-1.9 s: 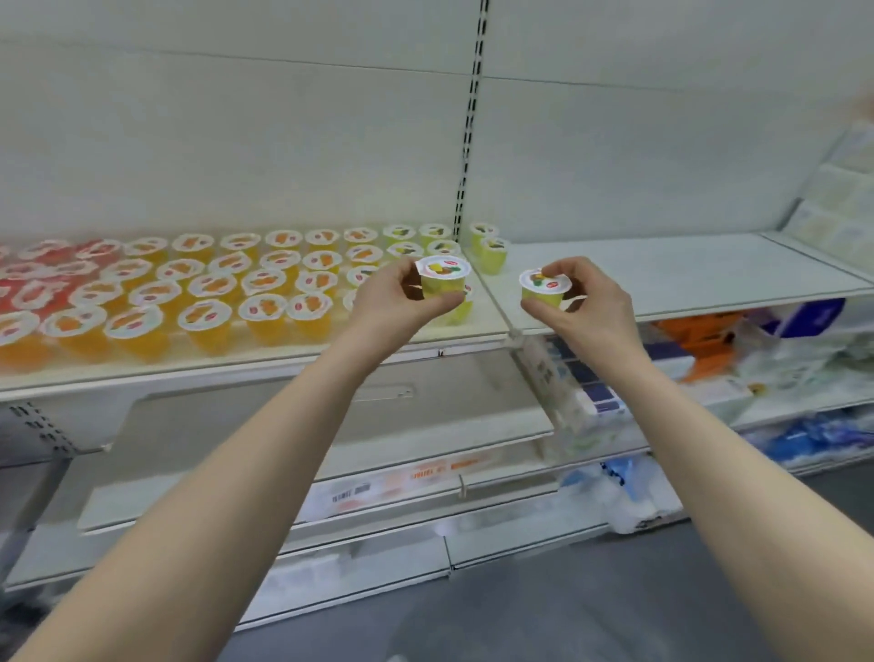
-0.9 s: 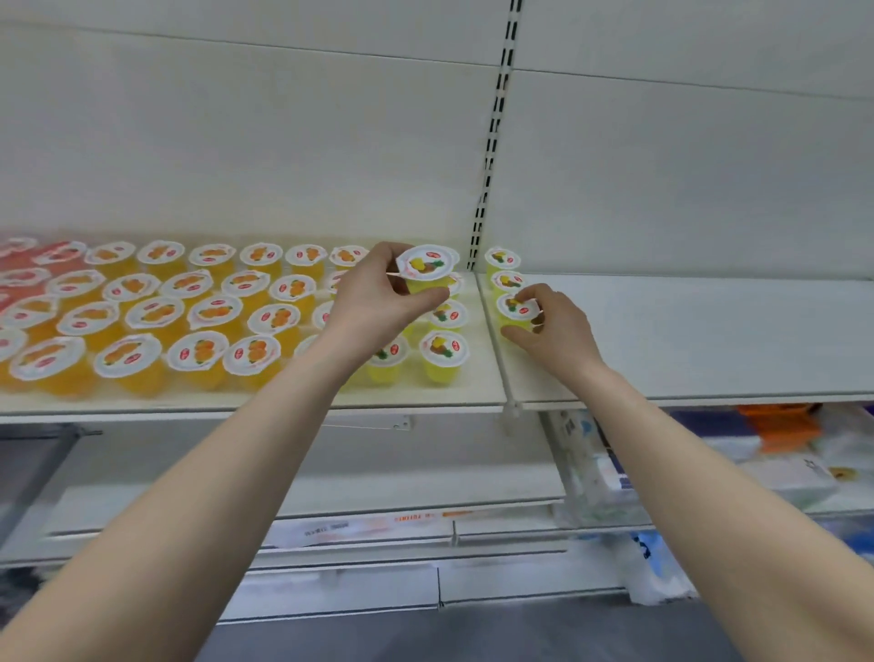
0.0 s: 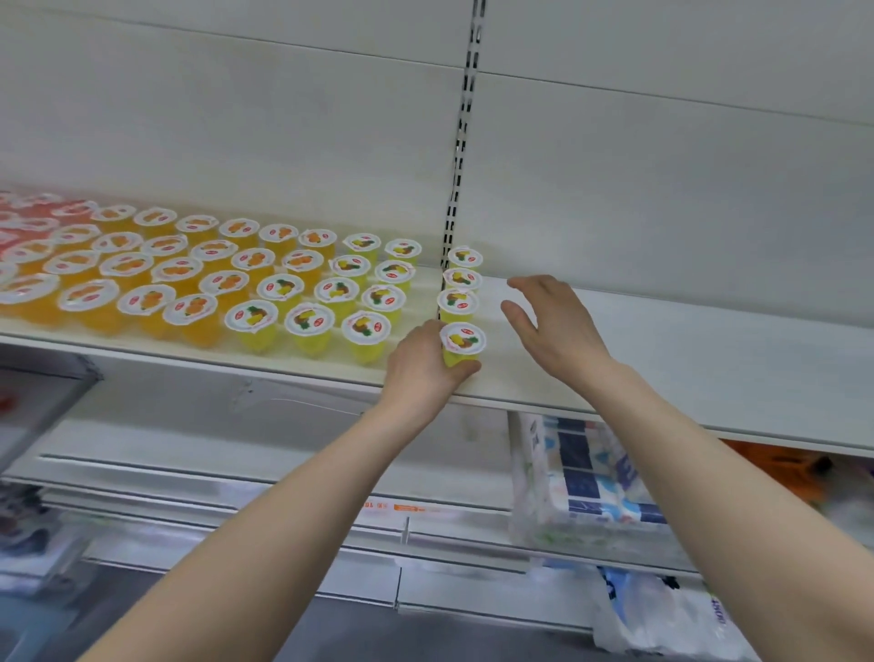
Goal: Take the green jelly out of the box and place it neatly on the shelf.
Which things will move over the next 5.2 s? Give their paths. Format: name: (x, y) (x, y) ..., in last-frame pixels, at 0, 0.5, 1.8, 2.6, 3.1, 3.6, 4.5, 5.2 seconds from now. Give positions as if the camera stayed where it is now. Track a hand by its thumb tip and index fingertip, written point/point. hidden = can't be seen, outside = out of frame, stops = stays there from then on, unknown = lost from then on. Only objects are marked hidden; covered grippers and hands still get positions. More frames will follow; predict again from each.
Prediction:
left hand: (479, 363)/(451, 340) (417, 357)/(409, 309) outside outside outside outside outside outside
right hand: (510, 303)/(514, 282) (480, 298)/(480, 265) outside outside outside outside outside outside

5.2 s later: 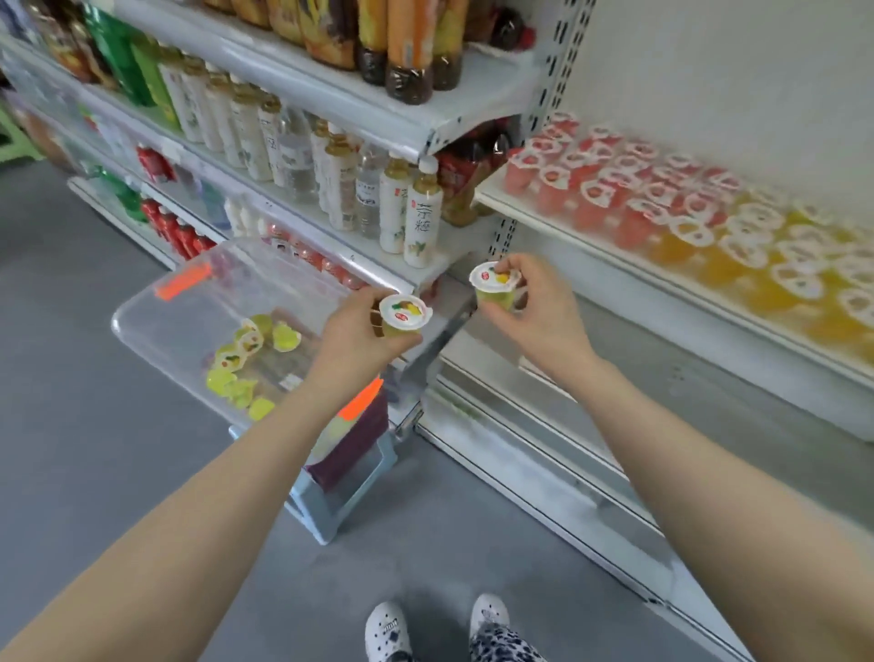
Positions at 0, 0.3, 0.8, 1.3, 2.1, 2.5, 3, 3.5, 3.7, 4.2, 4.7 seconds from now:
green jelly cup: (496, 284) (692, 327) outside outside outside outside outside outside stops
green jelly cup: (403, 317) (581, 339) outside outside outside outside outside outside outside outside outside
left hand: (420, 338)/(401, 305) (590, 366)/(572, 320) outside outside outside outside outside outside outside outside outside
right hand: (484, 303)/(496, 273) (672, 345)/(698, 316) outside outside outside outside outside outside outside outside outside

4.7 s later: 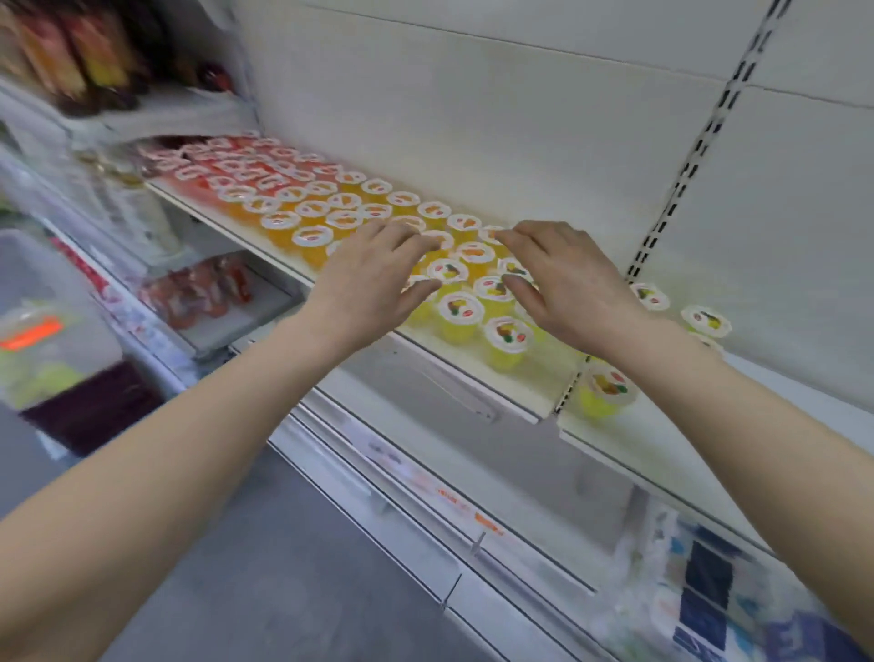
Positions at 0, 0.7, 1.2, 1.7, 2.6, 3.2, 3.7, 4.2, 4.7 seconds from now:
green jelly cup: hidden hidden hidden hidden (7, 326) (44, 303) outside outside (48, 299)
green jelly cup: hidden (57, 314) (57, 314) (57, 314) (57, 314) (53, 323) (8, 283) outside (77, 293)
left hand: (437, 281)/(428, 243) (0, 331)/outside outside outside outside (37, 318)/(62, 312) outside/(19, 283) outside (64, 316)/(95, 280)
right hand: (511, 278)/(507, 236) (96, 321)/(95, 284) outside outside (20, 339)/(37, 327) (48, 317)/(61, 307) (7, 288)/(21, 275) (8, 270)/(24, 260) (77, 317)/(94, 306)

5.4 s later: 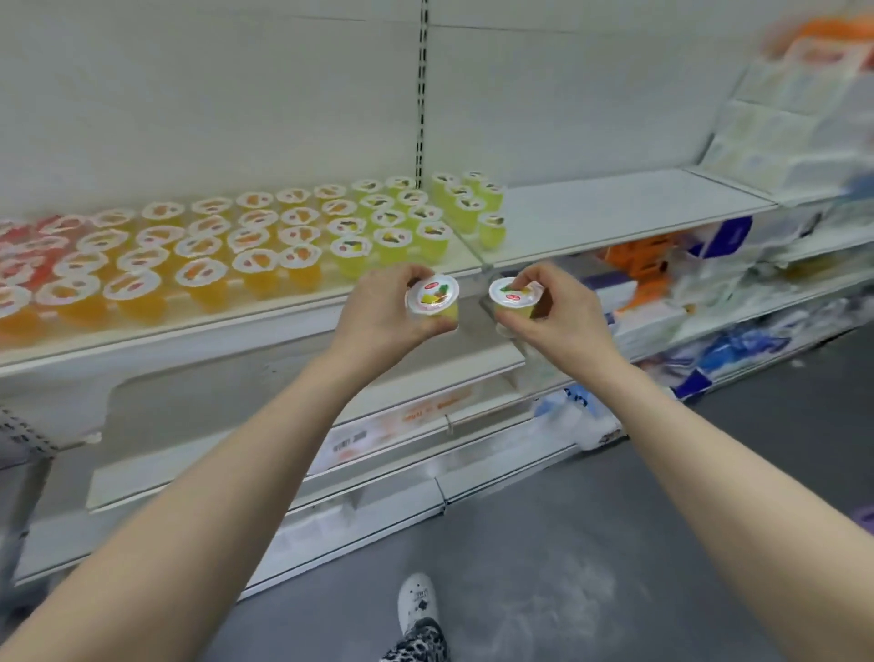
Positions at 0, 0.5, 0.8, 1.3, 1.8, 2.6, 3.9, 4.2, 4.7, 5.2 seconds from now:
green jelly cup: (515, 298) (541, 201) (519, 206) (509, 202) stops
green jelly cup: (433, 298) (467, 193) (453, 185) (465, 184) (526, 201) (523, 223) stops
left hand: (457, 324)/(435, 283) (488, 207)/(466, 182) (476, 194)/(452, 174) (491, 190)/(457, 174) (547, 213)/(517, 191) (520, 200)/(491, 190) outside outside outside outside
right hand: (500, 314)/(517, 295) (530, 210)/(543, 197) (512, 213)/(520, 202) (502, 212)/(511, 198) (542, 189)/(530, 186) (536, 177)/(520, 163) outside outside outside outside

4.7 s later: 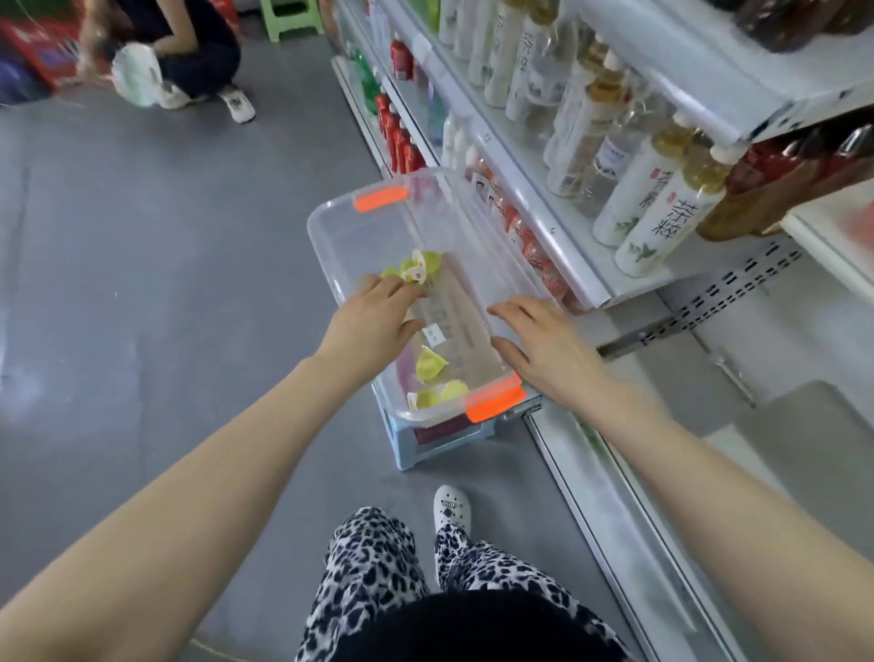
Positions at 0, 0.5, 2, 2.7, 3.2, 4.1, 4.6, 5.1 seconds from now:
green jelly cup: (453, 392) (453, 392) (471, 308) (707, 487) outside hidden hidden hidden
green jelly cup: (430, 364) (430, 364) (438, 263) (629, 378) outside hidden hidden hidden
left hand: (417, 321)/(422, 291) (422, 345)/(457, 347) (425, 283)/(457, 260) (607, 415)/(654, 362) outside unknown
right hand: (496, 341)/(495, 311) (476, 334)/(484, 328) (455, 321)/(475, 312) (667, 485)/(714, 493) outside unknown

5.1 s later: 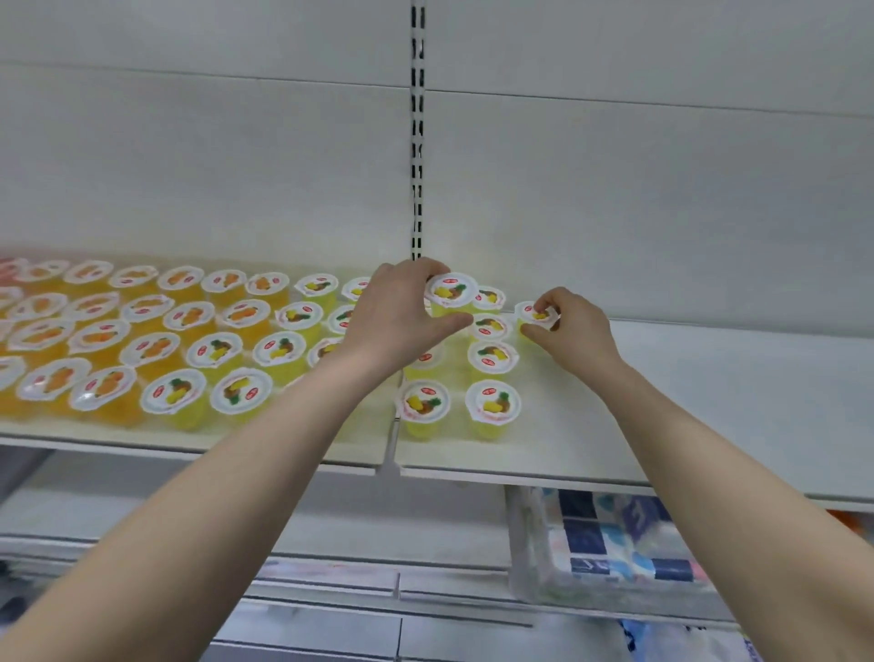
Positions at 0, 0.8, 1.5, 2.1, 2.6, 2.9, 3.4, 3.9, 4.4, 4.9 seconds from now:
green jelly cup: (451, 293) (549, 314) (547, 340) (530, 353) (530, 353) hidden hidden hidden hidden hidden
left hand: (472, 314)/(447, 273) (555, 332)/(542, 294) (559, 361)/(542, 311) (437, 304)/(425, 264) (61, 396)/(46, 340) outside outside outside outside outside
right hand: (523, 328)/(538, 313) (587, 322)/(579, 289) (591, 311)/(585, 283) (506, 304)/(500, 272) (170, 375)/(172, 324) outside outside outside outside outside

